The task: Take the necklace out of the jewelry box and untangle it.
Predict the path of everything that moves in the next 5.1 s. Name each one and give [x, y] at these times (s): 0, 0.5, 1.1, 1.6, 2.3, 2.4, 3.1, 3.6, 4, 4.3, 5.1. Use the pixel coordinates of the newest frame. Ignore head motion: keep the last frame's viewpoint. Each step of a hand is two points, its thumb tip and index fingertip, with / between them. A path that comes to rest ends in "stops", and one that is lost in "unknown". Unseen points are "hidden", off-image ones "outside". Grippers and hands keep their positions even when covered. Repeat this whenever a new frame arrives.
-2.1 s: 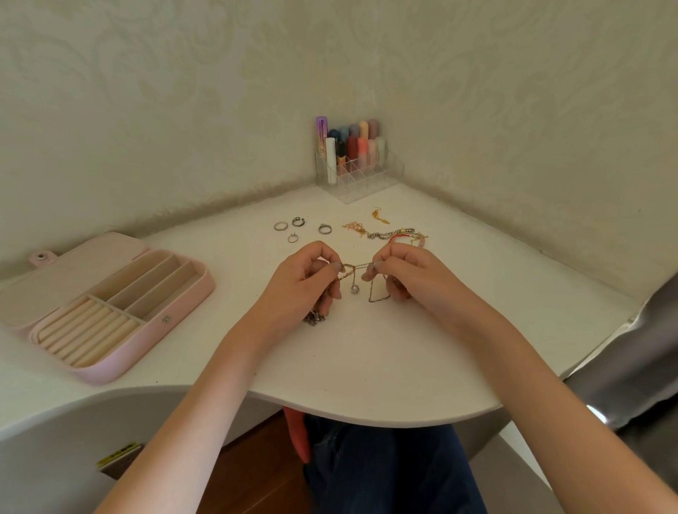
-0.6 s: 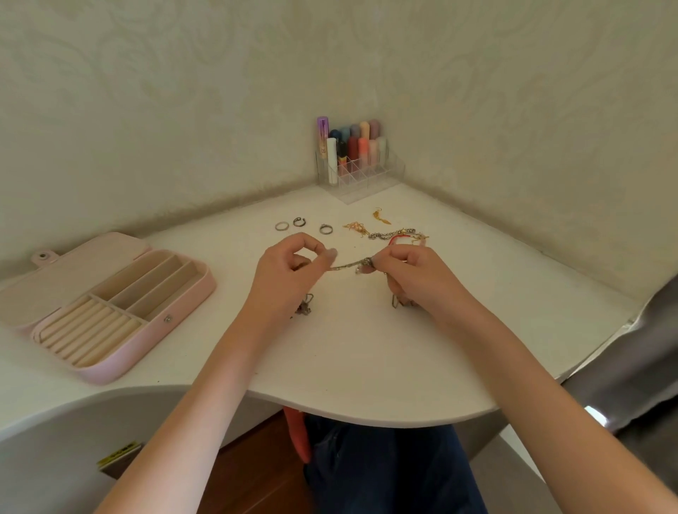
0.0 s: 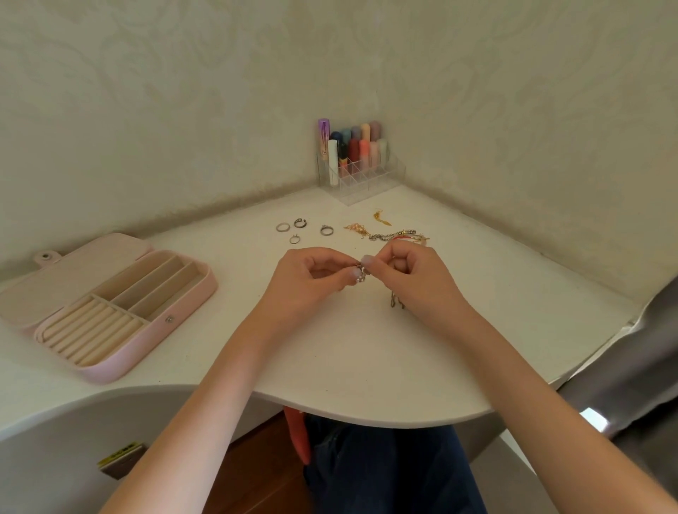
silver double-strand pendant necklace: [363, 273] [377, 270] [384, 266] [382, 270] [383, 275] [386, 273] [379, 257] [368, 255] [376, 268] [382, 275] [417, 283]
tangled bunch of necklaces: [317, 301] [327, 294] [320, 301] [336, 304] [336, 304] [336, 304] [336, 304] [336, 304] [336, 304] [336, 304] [296, 313]
left hand: [359, 271]/[361, 267] [328, 273]/[346, 239] [337, 270]/[346, 271] [314, 234]/[314, 258] [359, 247]/[368, 233] [375, 259]/[375, 248] [368, 266]/[385, 242] [357, 250]/[372, 238] [346, 257]/[367, 241] [368, 283]/[376, 255] [334, 270]/[328, 279]
right hand: [366, 255]/[373, 272] [375, 248]/[384, 265] [388, 235]/[392, 252] [394, 237]/[397, 254] [385, 232]/[386, 247] [384, 230]/[384, 244] [382, 236]/[383, 250] [371, 243]/[368, 254] [371, 243]/[368, 253] [378, 234]/[372, 244] [413, 216]/[400, 223]

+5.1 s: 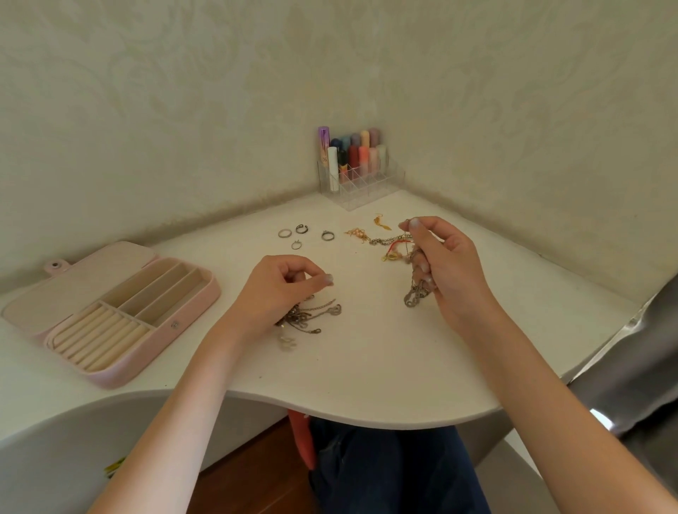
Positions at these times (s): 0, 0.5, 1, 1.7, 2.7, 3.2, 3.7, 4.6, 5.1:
silver double-strand pendant necklace: [416, 286] [390, 295] [367, 293] [364, 290] [361, 294] [354, 266] [361, 267] [362, 265] [381, 273]
left hand: [334, 275]/[329, 284] [377, 280]/[381, 274] [325, 227]/[340, 234] [315, 219]/[330, 226] [311, 211]/[325, 218] [273, 220]/[286, 224] [283, 224]/[296, 231] [282, 232]/[296, 231] [354, 241]/[358, 224]
right hand: [411, 221]/[399, 227] [374, 244]/[366, 257] [422, 251]/[408, 253] [419, 285]/[412, 285] [392, 285]/[388, 282] [420, 258]/[419, 259] [432, 242]/[421, 245] [433, 237]/[436, 247] [398, 202]/[404, 215]

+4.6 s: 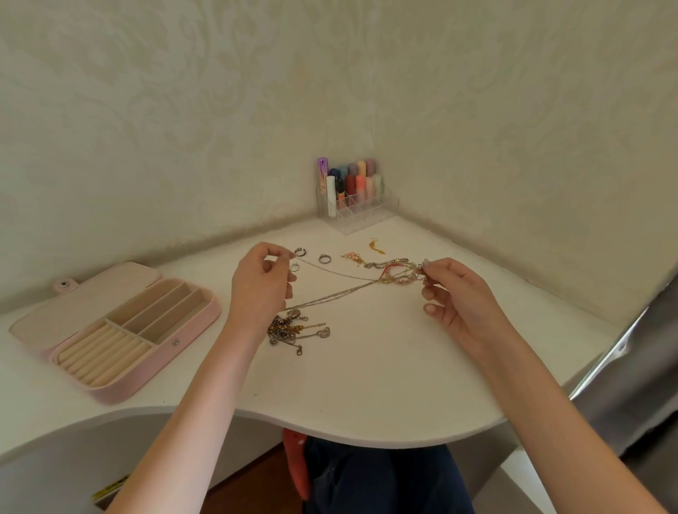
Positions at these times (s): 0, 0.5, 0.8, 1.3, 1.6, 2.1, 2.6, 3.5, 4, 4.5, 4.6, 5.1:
silver double-strand pendant necklace: [355, 287] [372, 295] [365, 278] [378, 282] [394, 243] [426, 266] [414, 273] [417, 281] [413, 286] [402, 300] [400, 305] [387, 312]
left hand: [281, 255]/[294, 254] [347, 265]/[352, 248] [386, 238]/[386, 229] [389, 227]/[391, 229] [384, 261]/[386, 254] [357, 300]/[372, 297] [355, 277]/[351, 260] [375, 267]/[382, 241] [366, 273]/[386, 247] [384, 285]/[390, 243] [381, 283]/[387, 244] [385, 281]/[384, 249]
right hand: [422, 262]/[424, 271] [387, 229]/[393, 241] [382, 208]/[389, 219] [401, 197]/[403, 210] [423, 182]/[425, 193] [488, 221]/[492, 229] [472, 247]/[475, 257] [469, 248]/[466, 259] [466, 257]/[464, 269] [442, 283]/[445, 292] [439, 288]/[441, 290] [397, 277]/[394, 273]

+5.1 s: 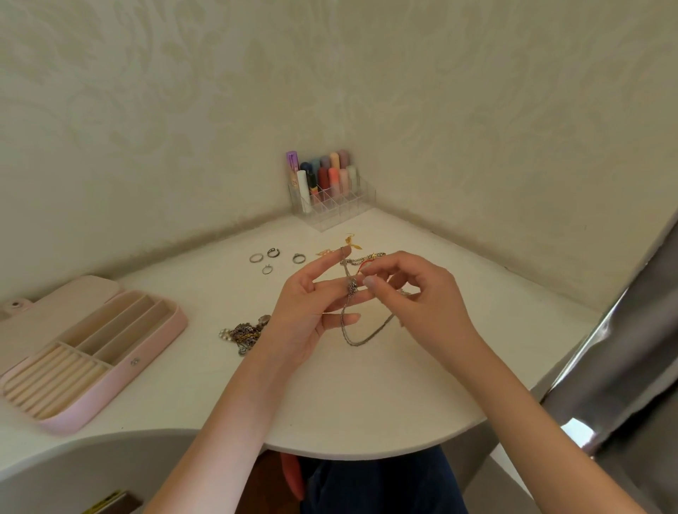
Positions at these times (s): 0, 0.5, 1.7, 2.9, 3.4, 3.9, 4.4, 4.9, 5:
silver double-strand pendant necklace: [358, 314] [357, 314] [356, 299] [353, 306] [358, 302] [322, 310] [298, 317] [292, 291] [294, 288]
left hand: [355, 281]/[354, 247] [362, 279]/[352, 245] [350, 280]/[336, 240] [352, 286]/[340, 261] [353, 280]/[352, 284] [277, 247]/[275, 256] [246, 246]/[260, 247] [200, 250]/[209, 252] [194, 257]/[202, 255]
right hand: [366, 277]/[362, 273] [368, 272]/[366, 279] [377, 269]/[368, 275] [368, 273]/[359, 294] [365, 265]/[371, 286] [355, 288]/[362, 281] [328, 307]/[347, 301] [348, 292]/[349, 284] [353, 284]/[359, 273]

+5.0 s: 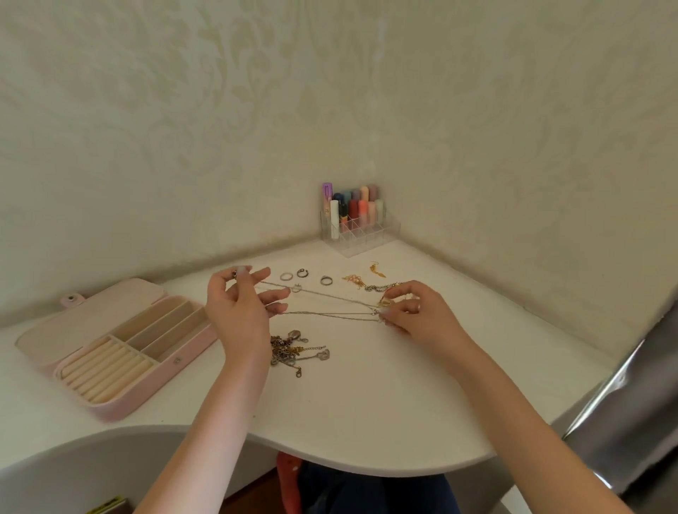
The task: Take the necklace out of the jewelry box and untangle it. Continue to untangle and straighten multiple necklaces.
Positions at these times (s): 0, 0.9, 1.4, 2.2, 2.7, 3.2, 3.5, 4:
silver double-strand pendant necklace: [326, 306] [386, 299] [418, 305] [440, 315] [438, 306] [425, 319] [423, 331] [423, 331]
left hand: [242, 270]/[248, 269] [315, 275]/[316, 262] [343, 288]/[347, 277] [374, 319]/[376, 315] [389, 316]/[380, 301] [406, 347]/[382, 315] [337, 332]/[346, 315] [267, 344]/[273, 343]
right hand: [380, 309]/[386, 299] [445, 282]/[451, 278] [470, 289]/[474, 287] [504, 293]/[497, 286] [489, 292]/[487, 287] [465, 306]/[477, 286] [404, 306]/[394, 286] [289, 328]/[284, 330]

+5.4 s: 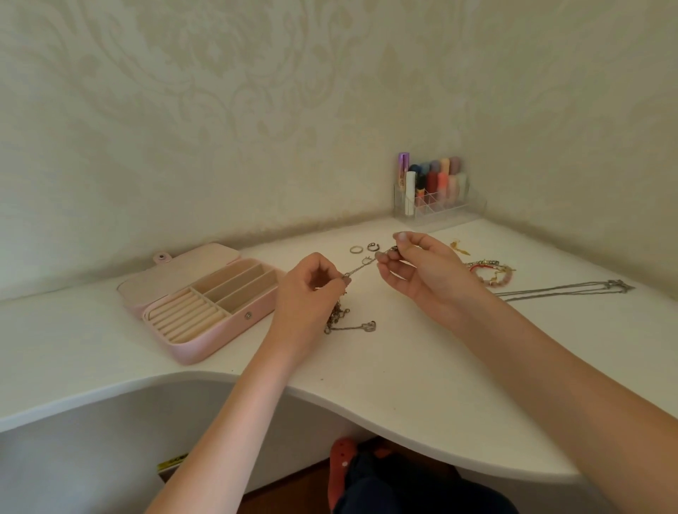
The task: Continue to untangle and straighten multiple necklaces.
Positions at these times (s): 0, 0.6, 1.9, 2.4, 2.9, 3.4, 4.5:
thin silver chain necklace: [366, 264] [356, 270] [382, 248] [383, 274] [430, 240] [375, 304] [369, 267]
left hand: [339, 283]/[338, 283] [354, 276]/[353, 282] [280, 259]/[299, 264] [386, 303]/[391, 293] [327, 258]/[338, 283] [356, 265]/[373, 264] [295, 251]/[320, 256]
right hand: [393, 237]/[391, 237] [364, 247]/[361, 238] [430, 203]/[430, 202] [383, 223]/[373, 214] [461, 181]/[460, 178] [362, 259]/[362, 248] [415, 229]/[420, 209]

